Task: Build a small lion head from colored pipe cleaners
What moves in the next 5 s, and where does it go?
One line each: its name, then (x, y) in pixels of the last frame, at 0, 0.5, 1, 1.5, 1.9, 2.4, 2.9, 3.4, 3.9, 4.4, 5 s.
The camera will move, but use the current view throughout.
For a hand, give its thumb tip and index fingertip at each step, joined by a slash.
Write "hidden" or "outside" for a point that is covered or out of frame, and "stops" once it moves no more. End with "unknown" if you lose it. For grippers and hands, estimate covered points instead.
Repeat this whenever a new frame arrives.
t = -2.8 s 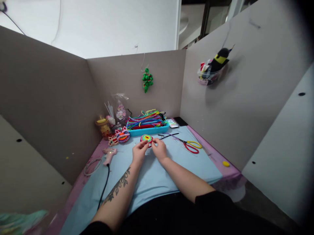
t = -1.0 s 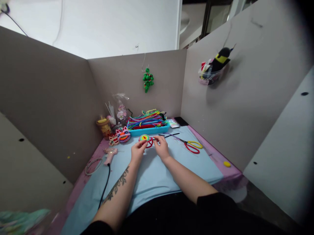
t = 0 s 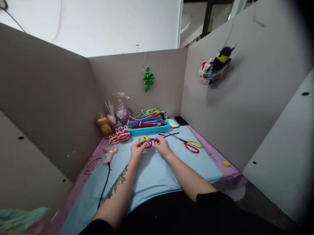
right hand: (156, 142)/(153, 142) (153, 141)/(152, 142) (151, 142)/(150, 143) (150, 143)/(150, 144) (149, 145)/(149, 145) (153, 142)/(152, 141) (151, 143)/(152, 142) (149, 145)/(147, 144) (149, 144)/(148, 145) (149, 144)/(148, 146) (152, 140)/(152, 140)

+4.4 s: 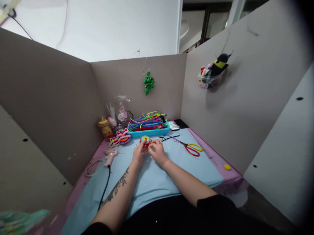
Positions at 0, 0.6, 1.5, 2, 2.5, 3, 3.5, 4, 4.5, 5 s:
right hand: (150, 147)/(148, 148) (152, 143)/(153, 143) (152, 144)/(152, 144) (150, 144)/(151, 146) (152, 147)/(151, 141) (151, 145)/(150, 145) (157, 139)/(153, 142) (151, 146)/(151, 147) stops

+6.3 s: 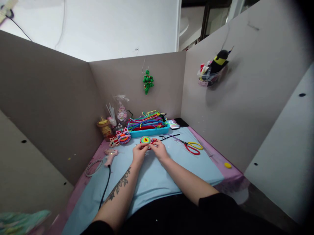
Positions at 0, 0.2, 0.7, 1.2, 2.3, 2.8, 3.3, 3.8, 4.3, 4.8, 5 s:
left hand: (149, 145)/(148, 144) (149, 145)/(149, 144) (150, 145)/(149, 144) (150, 146)/(145, 137) (147, 143)/(140, 137) (143, 142)/(138, 138) (147, 146)/(142, 139) (147, 150)/(144, 137) (147, 150)/(145, 140) (148, 150)/(145, 139) (148, 150)/(144, 138)

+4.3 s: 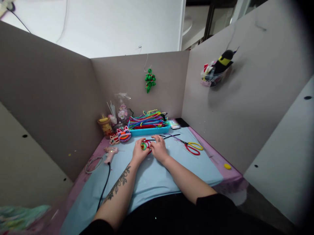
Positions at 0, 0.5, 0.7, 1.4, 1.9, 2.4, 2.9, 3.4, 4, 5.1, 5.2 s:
multicolored pipe cleaner lion head: (146, 145) (146, 145) (146, 144) (151, 138) (149, 140) (150, 143) (149, 142) (148, 142) (149, 143) (149, 141) (149, 140)
right hand: (151, 147)/(149, 147) (152, 146)/(150, 146) (150, 145)/(150, 145) (155, 140)/(157, 142) (154, 142)/(154, 142) (153, 145)/(152, 144) (152, 145)/(152, 145) (152, 145)/(152, 146) (153, 144)/(152, 145) stops

